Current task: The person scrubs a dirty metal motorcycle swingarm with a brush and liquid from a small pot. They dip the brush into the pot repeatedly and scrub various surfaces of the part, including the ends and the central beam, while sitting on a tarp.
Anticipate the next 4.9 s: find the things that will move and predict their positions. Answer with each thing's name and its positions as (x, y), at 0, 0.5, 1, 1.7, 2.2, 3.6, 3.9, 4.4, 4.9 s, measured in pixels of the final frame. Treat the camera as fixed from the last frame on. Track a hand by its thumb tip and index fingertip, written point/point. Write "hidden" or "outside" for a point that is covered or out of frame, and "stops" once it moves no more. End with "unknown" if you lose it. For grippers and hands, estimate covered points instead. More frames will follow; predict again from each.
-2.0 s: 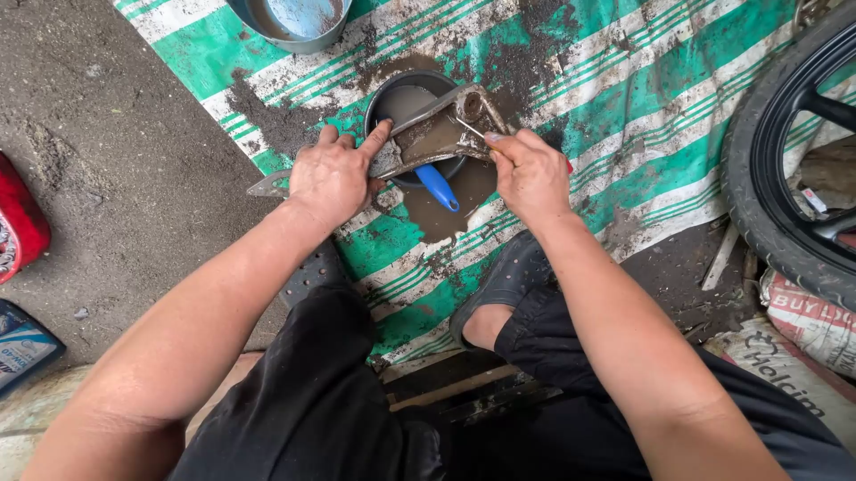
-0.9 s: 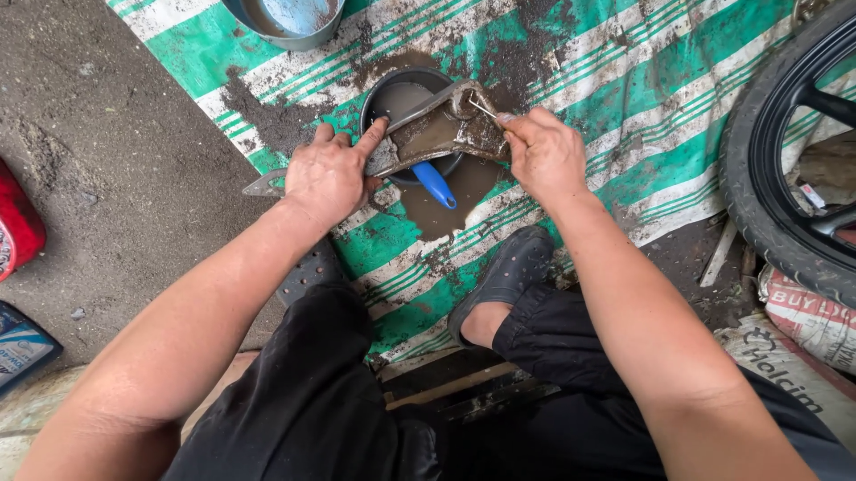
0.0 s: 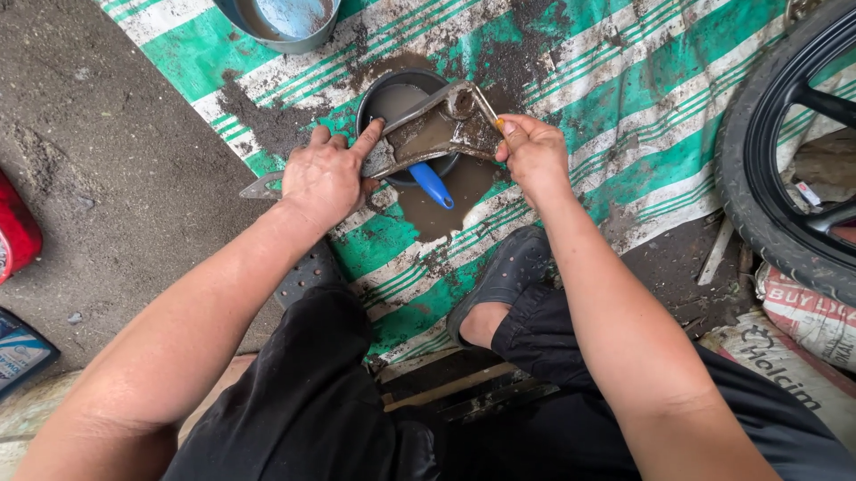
orange-handled pick tool: (498, 123) (488, 134) (495, 140) (527, 155) (519, 183) (521, 191) (519, 188) (510, 191) (530, 177)
right hand: (508, 124)/(495, 117) (494, 138)/(484, 135) (507, 144)/(499, 145) (533, 161)/(529, 156) (524, 191)/(516, 183) (523, 198)/(523, 188) (522, 197)/(520, 185) (513, 198)/(511, 188) (536, 184)/(533, 174)

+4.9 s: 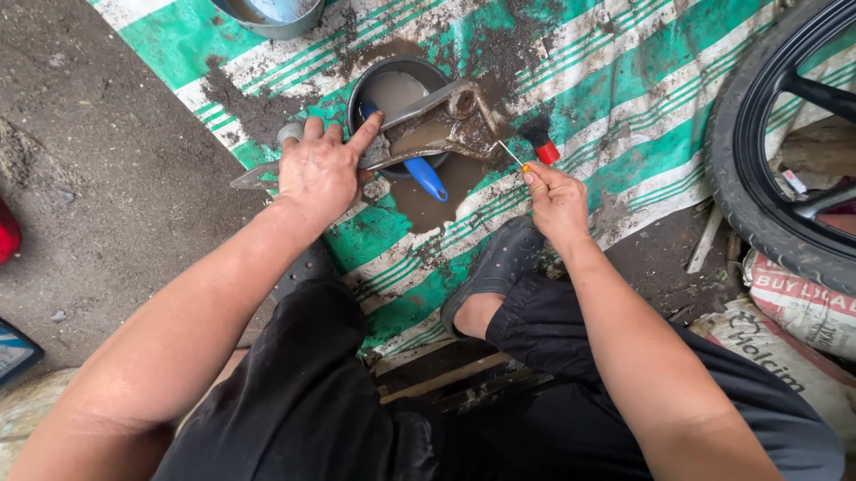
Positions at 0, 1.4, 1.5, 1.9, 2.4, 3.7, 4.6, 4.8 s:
right hand: (529, 174)/(526, 164) (523, 191)/(518, 177) (526, 187)/(521, 172) (522, 177)/(514, 165) (531, 176)/(526, 168) (515, 173)/(512, 159) (526, 186)/(522, 173) (525, 179)/(521, 165)

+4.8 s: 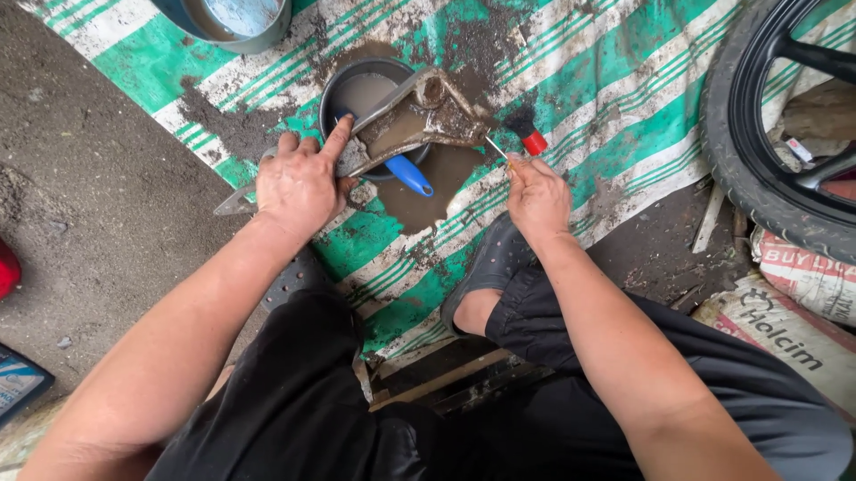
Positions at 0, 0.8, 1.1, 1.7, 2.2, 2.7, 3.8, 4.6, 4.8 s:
orange-handled pick tool: (508, 160) (501, 164) (506, 157) (517, 151) (508, 155) (500, 163) (493, 163) (491, 155) (486, 158)
right hand: (512, 172)/(506, 158) (516, 180)/(503, 166) (519, 172)/(508, 160) (525, 172)/(516, 157) (522, 171)/(510, 159) (503, 173)/(497, 159) (498, 175)/(491, 158) (499, 163)/(488, 151) (496, 166)/(485, 155)

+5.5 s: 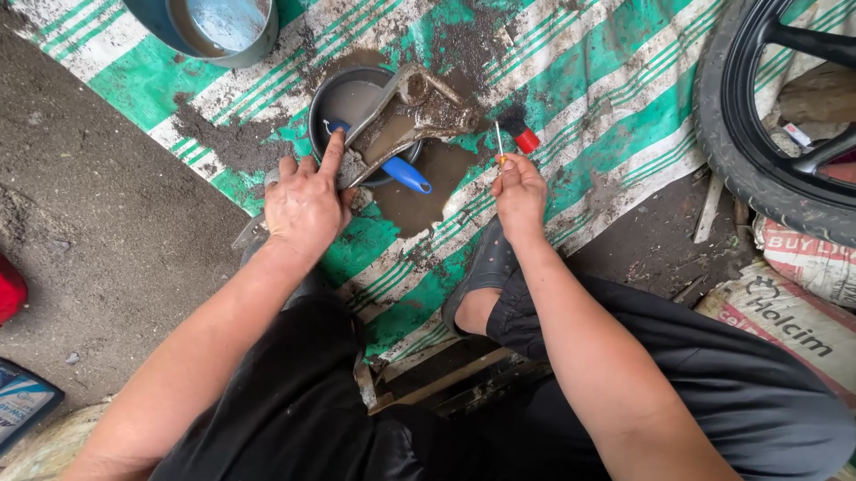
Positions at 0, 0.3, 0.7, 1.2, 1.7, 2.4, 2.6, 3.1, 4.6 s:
dirty metal motorcycle bracket (swingarm): (362, 155) (364, 153) (364, 151) (362, 151) (363, 150) (364, 153) (364, 151) (357, 151) (296, 155)
orange-handled pick tool: (502, 158) (491, 166) (491, 162) (486, 166) (491, 154) (499, 149) (499, 148) (556, 62) (647, 108)
left hand: (353, 190)/(337, 132) (354, 189)/(338, 129) (353, 188)/(337, 129) (353, 188)/(337, 128) (355, 188)/(338, 127) (354, 190)/(338, 129) (355, 189)/(340, 127) (361, 197)/(329, 131) (279, 251)/(267, 230)
right hand: (508, 158)/(493, 154) (499, 166)/(482, 163) (499, 162)/(483, 158) (493, 166)/(477, 163) (500, 153)/(482, 152) (505, 147)/(490, 150) (506, 147)/(492, 147) (545, 90)/(566, 60) (656, 132)/(635, 126)

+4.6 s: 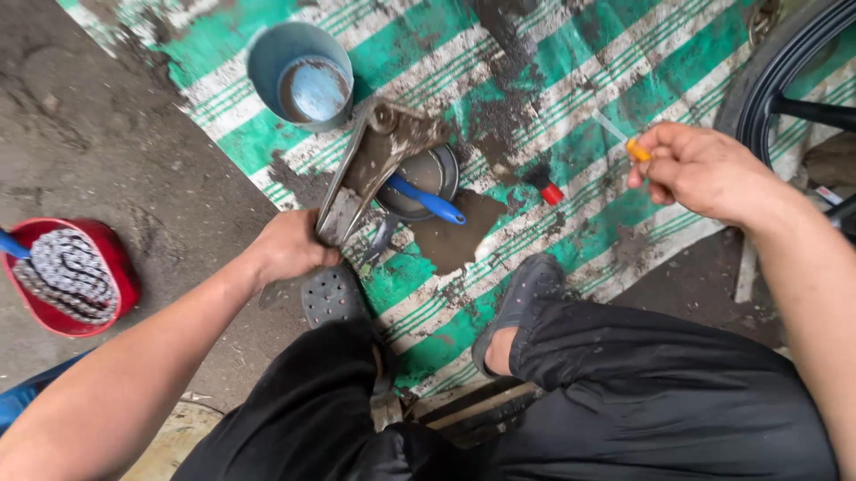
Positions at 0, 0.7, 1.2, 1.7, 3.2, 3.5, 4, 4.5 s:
dirty metal motorcycle bracket (swingarm): (356, 187) (362, 112) (349, 101) (331, 104) (324, 138) (322, 154) stops
orange-handled pick tool: (633, 147) (615, 176) (594, 185) hidden (353, 148) stops
blue-handled scrub brush: (425, 199) (425, 199) (425, 199) (412, 184) (436, 96) (420, 107) (395, 109) (376, 112)
left hand: (334, 262)/(326, 245) (345, 143)/(330, 136) (318, 132)/(310, 134) (337, 176)/(315, 166) (346, 177)/(327, 161) (328, 191)/(309, 158) (315, 191)/(315, 155) (312, 194)/(312, 148)
right hand: (649, 169)/(631, 165) (617, 186)/(609, 188) (604, 198)/(592, 197) (442, 194)/(435, 187) (476, 121)/(466, 106) (454, 116)/(451, 111) (430, 107)/(435, 108) (413, 122)/(417, 124)

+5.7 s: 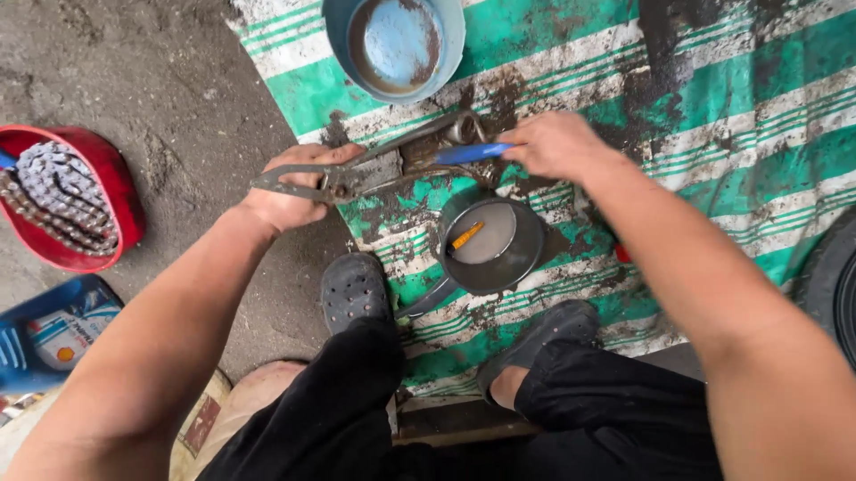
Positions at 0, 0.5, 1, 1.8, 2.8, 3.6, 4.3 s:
dirty metal motorcycle bracket (swingarm): (385, 164) (387, 159) (395, 178) (399, 177) (399, 171) (396, 162) (394, 159)
blue-handled scrub brush: (481, 151) (472, 148) (466, 200) (419, 203) (473, 160) (495, 155) (516, 152)
left hand: (329, 191)/(359, 141) (332, 197)/(360, 141) (355, 221)/(363, 178) (360, 230)/(360, 197) (347, 214)/(355, 177) (330, 204)/(345, 176) (335, 198)/(348, 170)
right hand: (503, 154)/(500, 146) (490, 152)/(489, 141) (481, 205)/(471, 188) (421, 201)/(416, 204) (498, 172)/(506, 167) (514, 168)/(511, 158) (543, 168)/(548, 172)

